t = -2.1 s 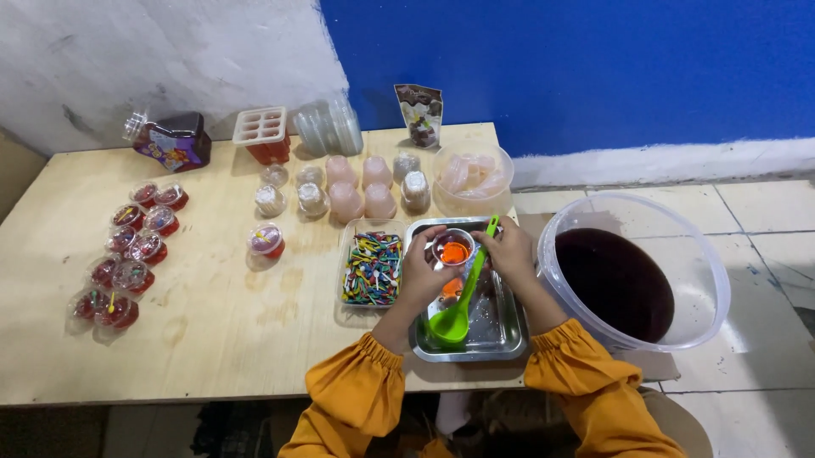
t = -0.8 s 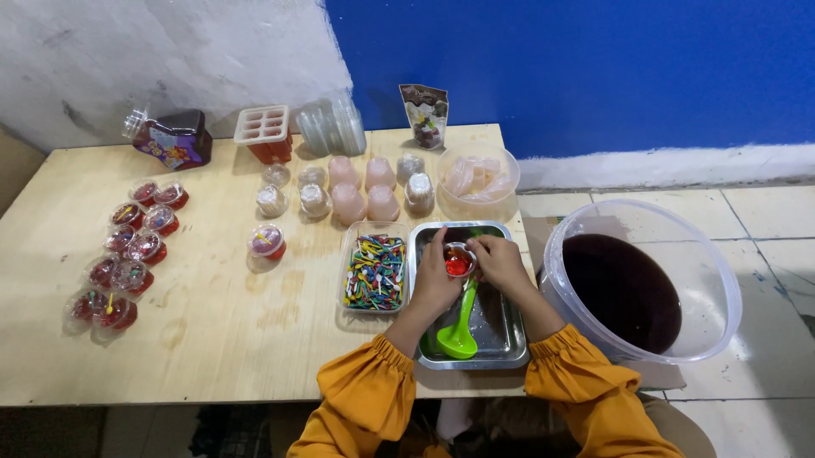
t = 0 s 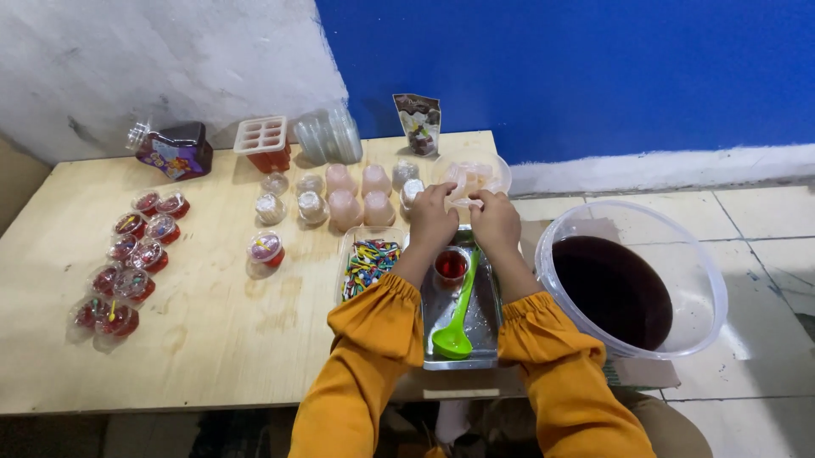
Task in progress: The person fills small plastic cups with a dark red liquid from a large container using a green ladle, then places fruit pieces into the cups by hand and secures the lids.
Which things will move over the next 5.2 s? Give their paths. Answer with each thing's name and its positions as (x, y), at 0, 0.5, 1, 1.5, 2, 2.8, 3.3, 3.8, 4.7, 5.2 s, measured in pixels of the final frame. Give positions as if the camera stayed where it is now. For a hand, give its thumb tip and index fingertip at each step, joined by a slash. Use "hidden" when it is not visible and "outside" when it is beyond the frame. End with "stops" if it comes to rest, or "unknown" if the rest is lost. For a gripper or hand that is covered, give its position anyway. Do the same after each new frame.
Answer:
clear round cup lid: hidden hidden (465, 193) (460, 201) (452, 257) (450, 264) stops
left hand: (454, 212)/(457, 187) (458, 210)/(466, 187) (464, 203)/(466, 188) (450, 205)/(450, 198) (444, 263)/(449, 256) (448, 282)/(441, 269) (445, 278)/(437, 258) stops
right hand: (472, 206)/(472, 199) (473, 203)/(471, 198) (471, 197)/(474, 196) (470, 198)/(472, 196) (464, 252)/(465, 240) (459, 262)/(456, 242) (461, 258)/(456, 246) (462, 262)/(454, 238) (460, 264)/(451, 245) (459, 263)/(455, 248)

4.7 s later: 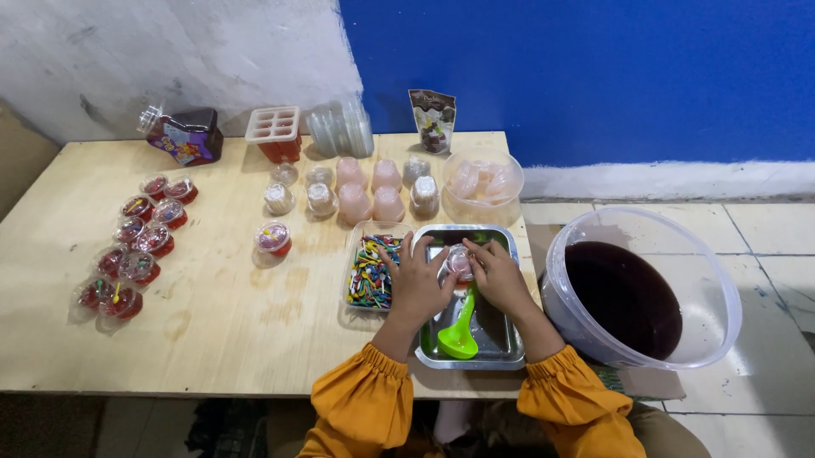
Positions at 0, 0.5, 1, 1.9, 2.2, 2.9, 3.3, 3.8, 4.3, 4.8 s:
small plastic cup of red liquid: (460, 267) (460, 267) (459, 266) (460, 266) (462, 266) (470, 259) (474, 256) (479, 263) (479, 273) (480, 281)
clear round cup lid: (460, 262) (460, 262) (459, 261) (460, 259) (462, 261) (470, 255) (474, 251) (480, 259) (479, 271) (480, 280)
left hand: (453, 275)/(446, 252) (456, 278)/(446, 251) (455, 277)/(448, 251) (442, 274)/(444, 253) (445, 274)/(445, 252) (459, 259)/(452, 234) (462, 248)/(465, 239) (467, 250)/(468, 249) (468, 259)/(470, 260) (469, 261)/(473, 265)
right hand: (471, 262)/(462, 243) (470, 261)/(466, 246) (470, 263)/(462, 243) (457, 279)/(463, 237) (457, 286)/(464, 241) (467, 278)/(471, 230) (488, 263)/(479, 230) (500, 241)/(485, 251) (493, 245)/(485, 259) (487, 246)/(483, 263)

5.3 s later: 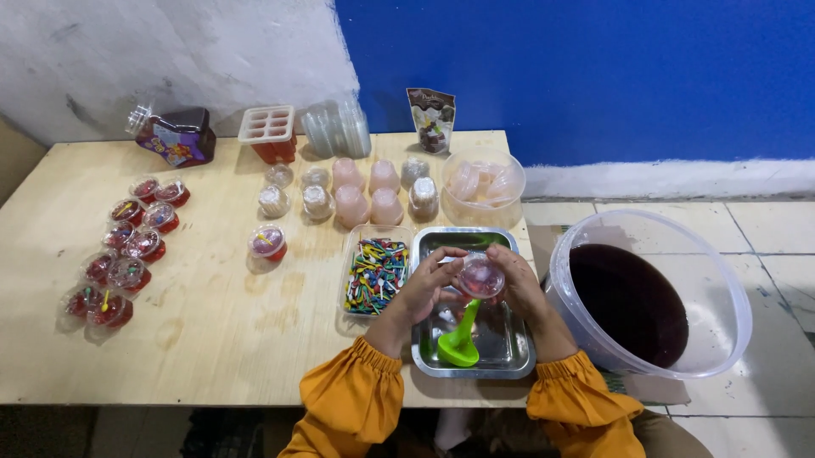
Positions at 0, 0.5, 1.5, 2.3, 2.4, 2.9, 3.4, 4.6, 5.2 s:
small plastic cup of red liquid: (480, 277) (476, 281) (474, 274) (458, 277) (458, 278) (456, 278) hidden (456, 282) (456, 282)
clear round cup lid: (480, 275) (476, 278) (474, 270) (458, 272) (458, 273) (456, 271) hidden hidden (456, 273)
tiny white plastic spoon: hidden hidden hidden hidden hidden hidden hidden (403, 249) (454, 258)
left hand: (463, 260)/(469, 255) (462, 259)/(460, 267) (461, 263)/(462, 258) (446, 261)/(442, 258) (446, 262)/(443, 260) (446, 262)/(442, 254) (383, 275)/(381, 268) (402, 242)/(399, 240) (444, 259)/(447, 255)
right hand: (486, 248)/(483, 261) (484, 251)/(480, 264) (489, 248)/(486, 255) (469, 257)/(472, 266) (469, 257)/(471, 267) (465, 251)/(471, 252) (411, 263)/(408, 259) (409, 250)/(408, 247) (459, 256)/(464, 252)

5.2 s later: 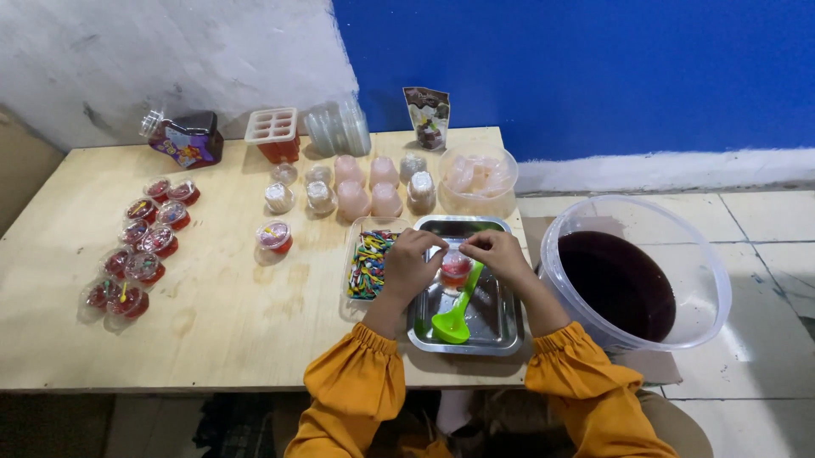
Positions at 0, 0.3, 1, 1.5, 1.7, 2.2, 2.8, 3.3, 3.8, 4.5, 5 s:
small plastic cup of red liquid: (455, 268) (455, 268) (455, 268) (455, 268) (456, 269) (455, 263) (410, 252) (300, 265) (262, 278) stops
clear round cup lid: (455, 263) (455, 263) (455, 263) (455, 263) (456, 263) (456, 258) (411, 247) (302, 260) (263, 273) stops
tiny white plastic spoon: (452, 249) (451, 258) (450, 261) (446, 259) (446, 259) (454, 254) (409, 248) (300, 261) (261, 273) stops
left hand: (443, 250)/(445, 246) (444, 261)/(448, 257) (445, 262)/(445, 260) (443, 261)/(444, 259) (443, 261)/(444, 256) (442, 255)/(442, 243) (395, 244)/(393, 234) (286, 258)/(283, 243) (249, 275)/(244, 258) (241, 249)/(235, 237) (337, 209)/(333, 184)
right hand: (458, 248)/(463, 244) (464, 256)/(465, 253) (462, 257)/(465, 256) (460, 260)/(468, 243) (460, 261)/(467, 248) (463, 253)/(469, 244) (424, 232)/(428, 232) (321, 253)/(322, 246) (283, 274)/(286, 264) (290, 260)/(293, 248) (361, 211)/(370, 189)

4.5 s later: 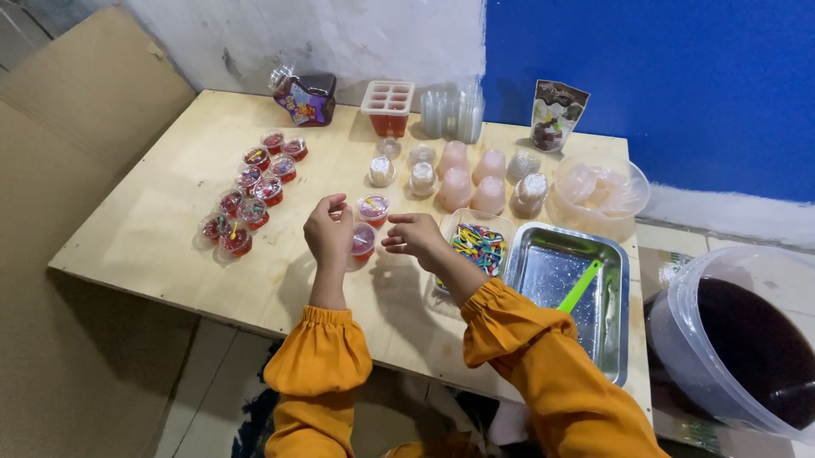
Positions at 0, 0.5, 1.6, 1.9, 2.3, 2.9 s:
empty translucent plastic cup: (455, 186) (458, 184) (496, 183) (542, 205) (553, 249) (554, 261)
left hand: (347, 211)/(344, 198) (443, 191)/(445, 165) (490, 179)/(473, 171) (554, 216)/(505, 195) (576, 273)/(534, 220) (569, 281)/(542, 228)
right hand: (388, 232)/(390, 220) (464, 197)/(475, 177) (510, 189)/(513, 168) (570, 218)/(566, 209) (581, 251)/(579, 245) (549, 295)/(577, 267)

